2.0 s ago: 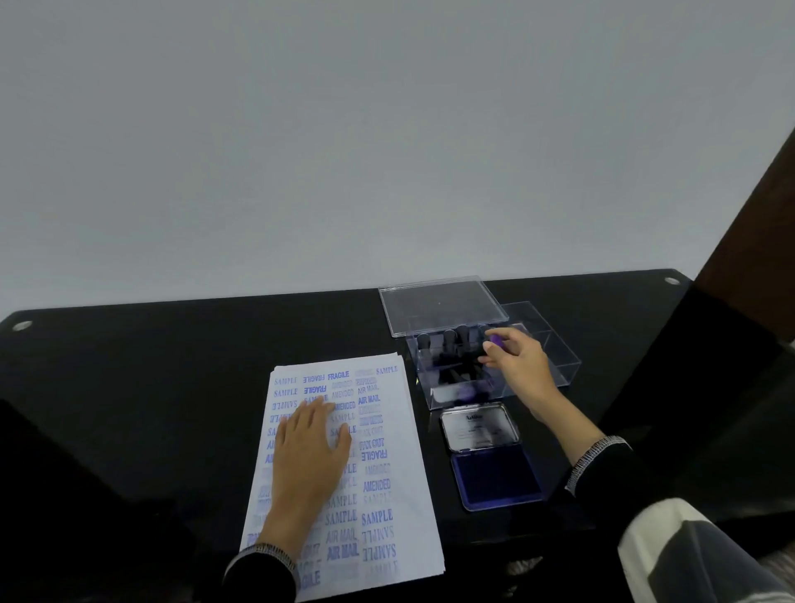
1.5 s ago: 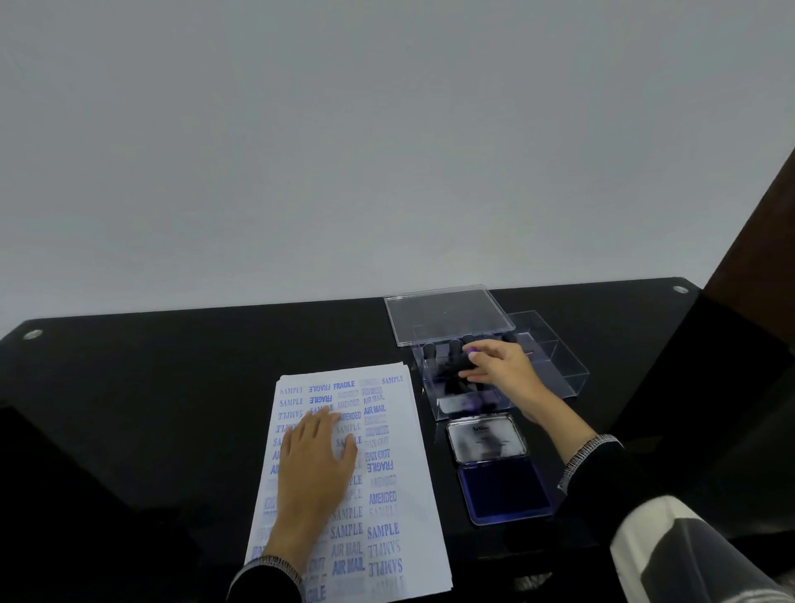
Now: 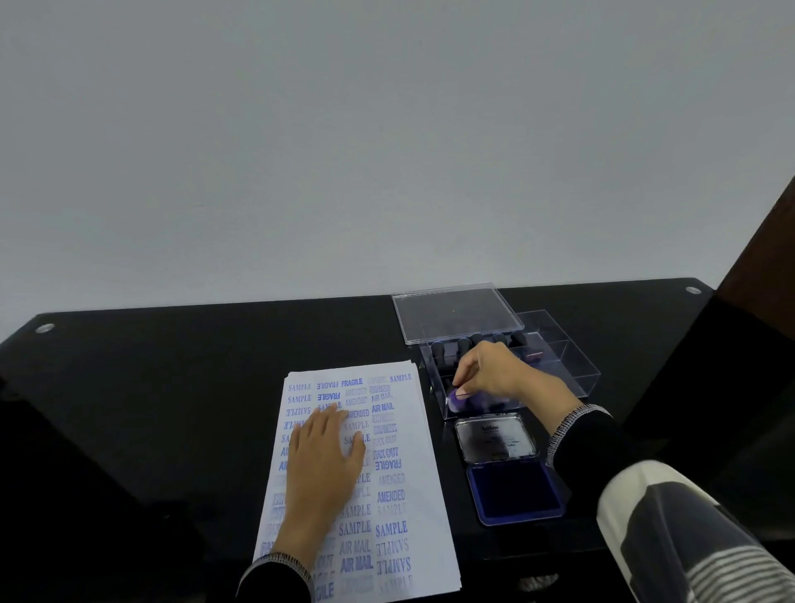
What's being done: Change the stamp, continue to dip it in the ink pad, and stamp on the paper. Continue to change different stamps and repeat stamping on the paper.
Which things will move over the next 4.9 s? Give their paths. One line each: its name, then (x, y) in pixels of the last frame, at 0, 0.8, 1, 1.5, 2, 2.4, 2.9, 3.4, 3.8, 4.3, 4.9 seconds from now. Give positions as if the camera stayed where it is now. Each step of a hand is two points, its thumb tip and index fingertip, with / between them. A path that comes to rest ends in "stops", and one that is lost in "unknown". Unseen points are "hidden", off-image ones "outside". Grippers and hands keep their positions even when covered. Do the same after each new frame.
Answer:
blue-topped black rubber stamp: (437, 353) (437, 353) (437, 353) (437, 353) (437, 353) (437, 353) (433, 350) (455, 312) (516, 419) (539, 448) (533, 454)
left hand: (360, 430)/(343, 401) (358, 430)/(343, 402) (359, 430)/(344, 402) (358, 428)/(343, 402) (358, 428)/(342, 401) (358, 428)/(342, 401) (357, 428)/(342, 399) (364, 432)/(364, 428) (384, 438)/(384, 418) (497, 525)/(470, 449) (502, 516)/(474, 450)
right hand: (459, 396)/(456, 388) (454, 392)/(443, 380) (453, 392)/(443, 379) (456, 400)/(447, 386) (495, 378)/(467, 386) (481, 349)/(464, 345) (433, 349)/(427, 345) (458, 301)/(472, 279) (514, 405)/(517, 400) (538, 430)/(531, 438) (527, 443)/(521, 448)

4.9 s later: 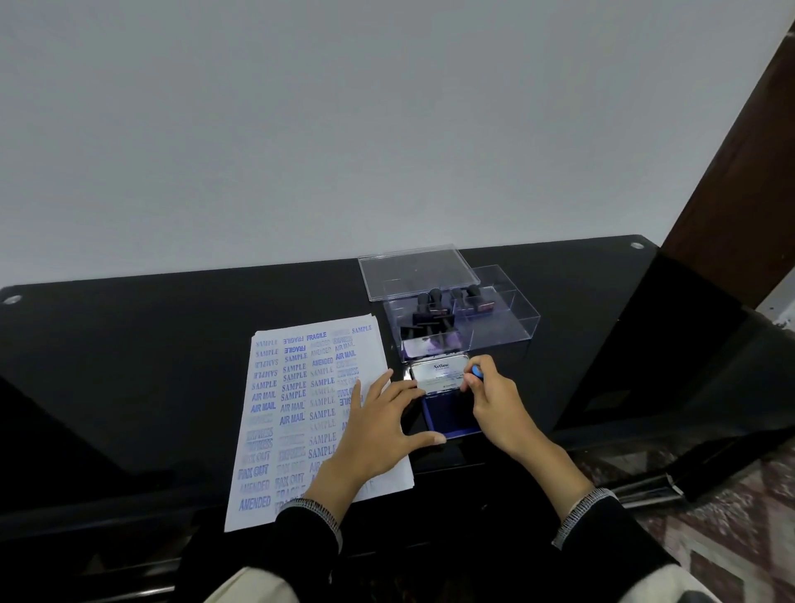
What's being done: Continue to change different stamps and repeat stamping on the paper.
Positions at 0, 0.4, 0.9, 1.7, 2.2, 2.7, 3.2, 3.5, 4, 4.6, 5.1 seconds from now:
stack of stamped white paper: (318, 410) (318, 410) (318, 410) (334, 409) (341, 410) (336, 414) stops
left hand: (444, 432)/(425, 385) (325, 384)/(322, 372) (282, 393)/(262, 380) (286, 390)/(267, 375) (278, 384)/(271, 370) (271, 389)/(265, 372) (273, 390)/(266, 375) stops
right hand: (469, 374)/(463, 378) (475, 397)/(464, 387) (471, 405)/(459, 393) (472, 406)/(460, 394) (472, 397)/(462, 384) (468, 401)/(460, 395) (473, 403)/(461, 390) (472, 405)/(460, 392) (471, 403)/(460, 389) (472, 400)/(461, 386) (475, 408)/(461, 389)

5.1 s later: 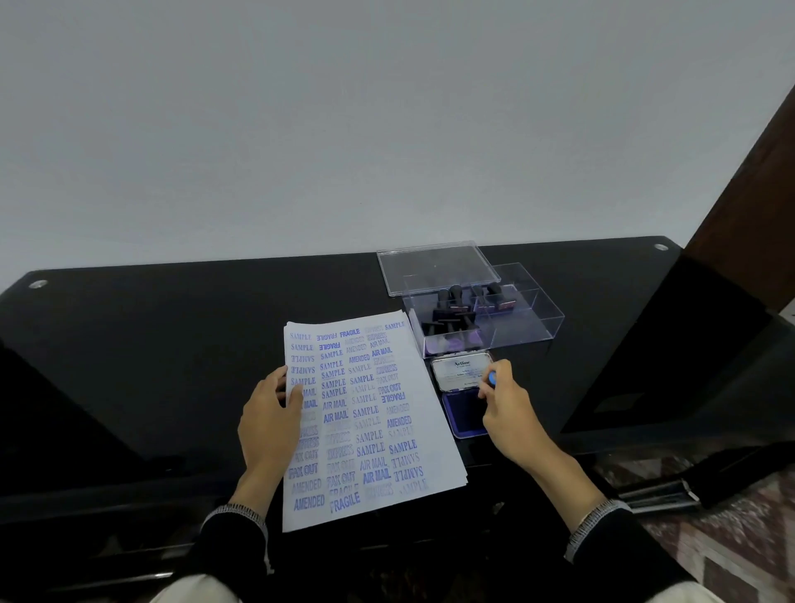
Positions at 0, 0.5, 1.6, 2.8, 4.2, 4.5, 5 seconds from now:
blue-topped black rubber stamp: (489, 385) (492, 390) (483, 382) (381, 325) stops
stack of stamped white paper: (363, 410) (363, 411) (363, 412) (338, 427) stops
left hand: (299, 383)/(290, 367) (298, 384)/(292, 368) (297, 383)/(294, 362) (370, 361)/(354, 336) (371, 361)/(362, 338) stops
right hand: (497, 406)/(485, 386) (491, 398)/(484, 393) (475, 378)/(471, 376) (378, 321)/(381, 316) stops

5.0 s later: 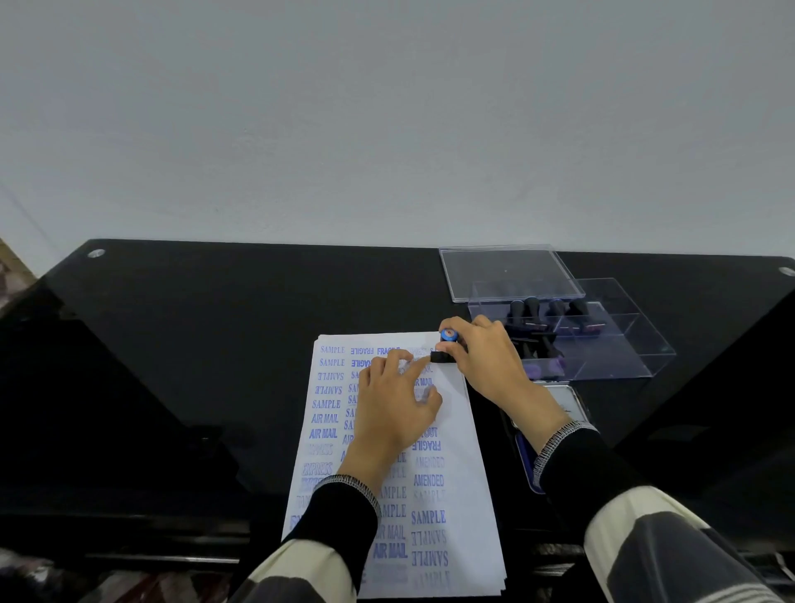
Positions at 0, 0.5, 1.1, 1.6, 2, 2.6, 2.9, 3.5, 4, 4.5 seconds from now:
left hand: (433, 380)/(423, 351) (378, 366)/(378, 349) (336, 368)/(311, 346) stops

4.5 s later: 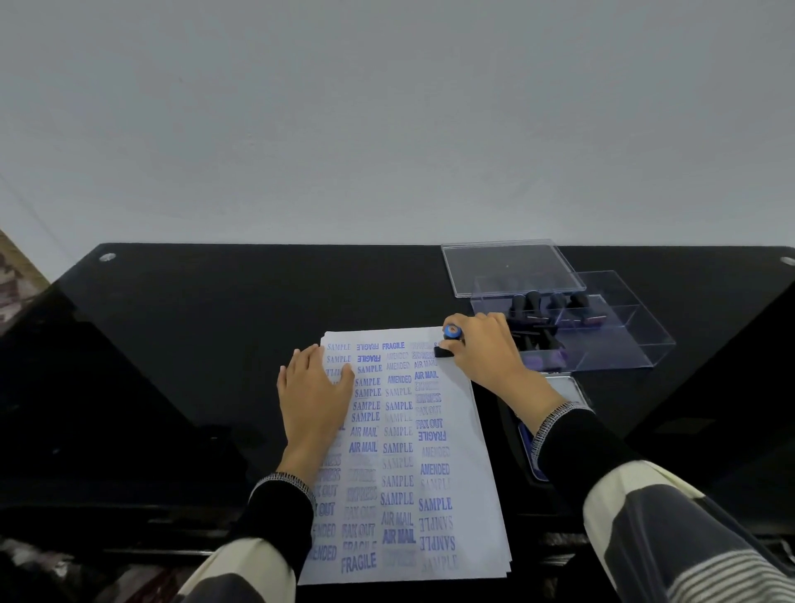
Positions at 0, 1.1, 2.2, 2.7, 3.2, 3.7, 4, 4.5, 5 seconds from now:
blue-topped black rubber stamp: (447, 342) (446, 338) (447, 341) (447, 340) (447, 341) (447, 341) (448, 341) (467, 322) (483, 315)
right hand: (447, 334)/(446, 324) (446, 326)/(445, 322) (450, 332)/(444, 325) (449, 330)/(445, 325) (449, 331)/(445, 324) (451, 332)/(446, 324) (448, 333)/(447, 324) (464, 315)/(465, 305) (484, 306)/(481, 298)

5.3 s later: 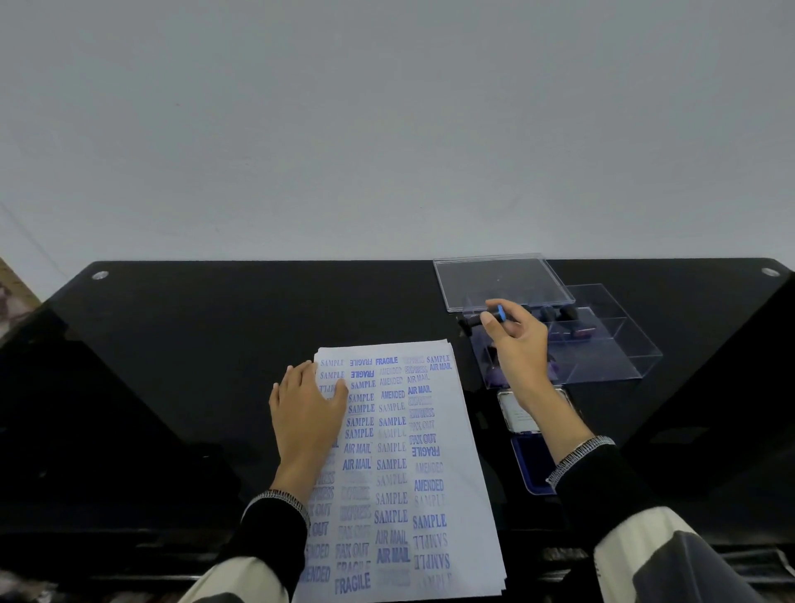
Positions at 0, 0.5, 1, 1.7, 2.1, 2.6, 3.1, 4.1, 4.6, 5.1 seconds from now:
blue-topped black rubber stamp: (483, 320) (525, 358) (607, 433) (593, 427) (575, 430) (572, 436) (575, 429) (568, 421) (572, 427) (579, 440)
left hand: (338, 378)/(311, 360) (340, 377)/(341, 376) (531, 473)/(511, 408) (542, 491)/(518, 420) (544, 494)/(519, 419) (542, 489)/(517, 417) (404, 399)/(406, 389) (377, 403)/(321, 394) stops
right hand: (484, 315)/(485, 303) (529, 358)/(526, 340) (599, 419)/(600, 429) (587, 406)/(581, 421) (559, 421)/(570, 434) (558, 427)/(568, 438) (561, 420)/(571, 433) (555, 415)/(567, 426) (558, 420)/(569, 430) (565, 429)/(572, 440)

